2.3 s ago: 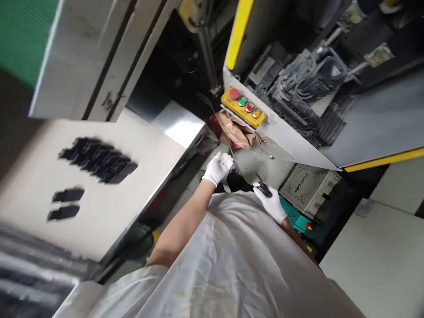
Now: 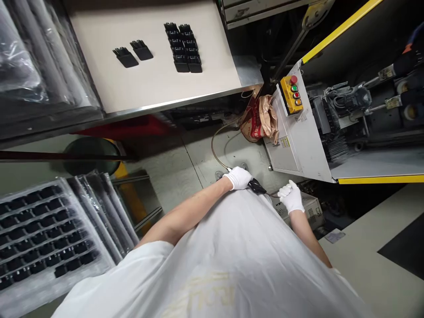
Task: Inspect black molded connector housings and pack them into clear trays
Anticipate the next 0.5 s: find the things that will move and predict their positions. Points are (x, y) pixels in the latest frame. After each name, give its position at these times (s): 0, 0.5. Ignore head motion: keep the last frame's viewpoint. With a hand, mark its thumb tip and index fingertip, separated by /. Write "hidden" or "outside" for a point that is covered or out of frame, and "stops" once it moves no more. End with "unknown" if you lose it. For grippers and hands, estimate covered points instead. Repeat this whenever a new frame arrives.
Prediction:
right hand: (292, 178)/(294, 190) (277, 189)/(282, 186)

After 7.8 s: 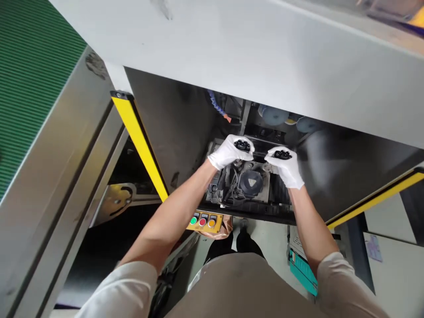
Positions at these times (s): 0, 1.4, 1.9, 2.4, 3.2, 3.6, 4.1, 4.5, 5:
black connector housing: (242, 146) (228, 122) (250, 200) (215, 216) (211, 167) stops
black connector housing: (282, 155) (270, 151) hidden hidden (209, 153) stops
black connector housing: hidden hidden hidden (198, 187) (198, 187) (233, 150) (254, 173) (214, 51) (199, 73)
black connector housing: hidden hidden hidden (202, 177) (232, 122) (234, 138) (265, 145) (265, 57) (246, 83)
left hand: (253, 160)/(251, 152) (249, 143)/(246, 136) (259, 196)/(251, 202) (219, 203)/(218, 212) (233, 142)/(222, 140) (237, 149)/(230, 150) (250, 163)/(248, 167) (230, 58)/(221, 61) (222, 76)/(212, 80)
right hand: (264, 159)/(268, 153) (255, 156)/(258, 152) unknown

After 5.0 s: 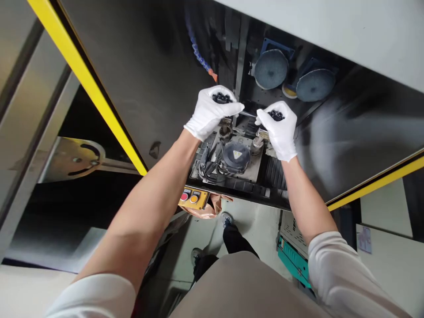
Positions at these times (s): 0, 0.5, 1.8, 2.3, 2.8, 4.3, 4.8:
black connector housing: (156, 253) (156, 253) (156, 253) (156, 253) (156, 194) (233, 185) (238, 186)
black connector housing: (222, 98) hidden (279, 75) hidden hidden hidden hidden
black connector housing: (276, 116) hidden (311, 92) hidden hidden hidden hidden
right hand: (257, 108)/(264, 116) (246, 111)/(255, 118) (231, 172)/(228, 156) unknown

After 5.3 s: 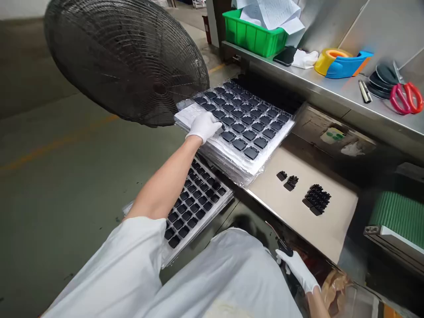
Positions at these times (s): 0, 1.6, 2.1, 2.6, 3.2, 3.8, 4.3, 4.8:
air blow gun: (284, 246) (300, 253) (300, 272) (294, 316) (304, 287) (374, 312) outside outside
black connector housing: (217, 129) (231, 136) (231, 136) (231, 136) (231, 136) hidden hidden hidden
black connector housing: (289, 186) (289, 186) (289, 186) (289, 196) (258, 238) (267, 270) (230, 258) (193, 248)
black connector housing: (282, 176) (238, 217) (213, 130) (177, 129) (177, 129) hidden hidden hidden
left hand: (216, 123)/(213, 124) (239, 224)/(239, 217) (213, 129)/(209, 129) (288, 202)/(295, 192) (256, 245)/(259, 234) (267, 271)/(259, 263) (232, 258)/(230, 251) (209, 255)/(208, 246)
right hand: (277, 249)/(280, 263) (306, 263)/(310, 269) (293, 279)/(299, 289) outside (303, 301)/(307, 309) outside outside outside

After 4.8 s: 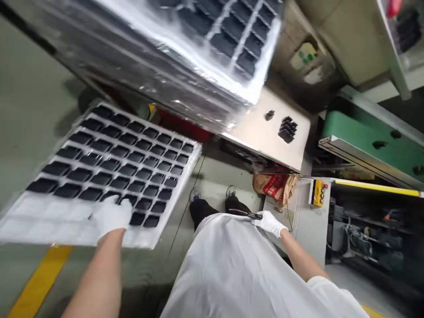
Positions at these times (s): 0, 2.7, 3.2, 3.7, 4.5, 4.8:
air blow gun: (254, 216) (300, 177) (258, 158) hidden hidden hidden
black connector housing: (110, 199) (67, 167) (67, 167) (67, 167) hidden hidden
black connector housing: (380, 144) (380, 144) (380, 144) (380, 144) (320, 110) (319, 109)
left hand: (140, 197)/(137, 192) (139, 173)/(133, 172) (108, 178)/(96, 179) (166, 145)/(159, 141) (228, 120)/(227, 118) (245, 116)/(243, 115)
right hand: (254, 224)/(257, 224) (312, 177)/(308, 176) (258, 153)/(257, 154) (221, 161)/(222, 162) (312, 114)/(320, 120) (315, 113)/(316, 117)

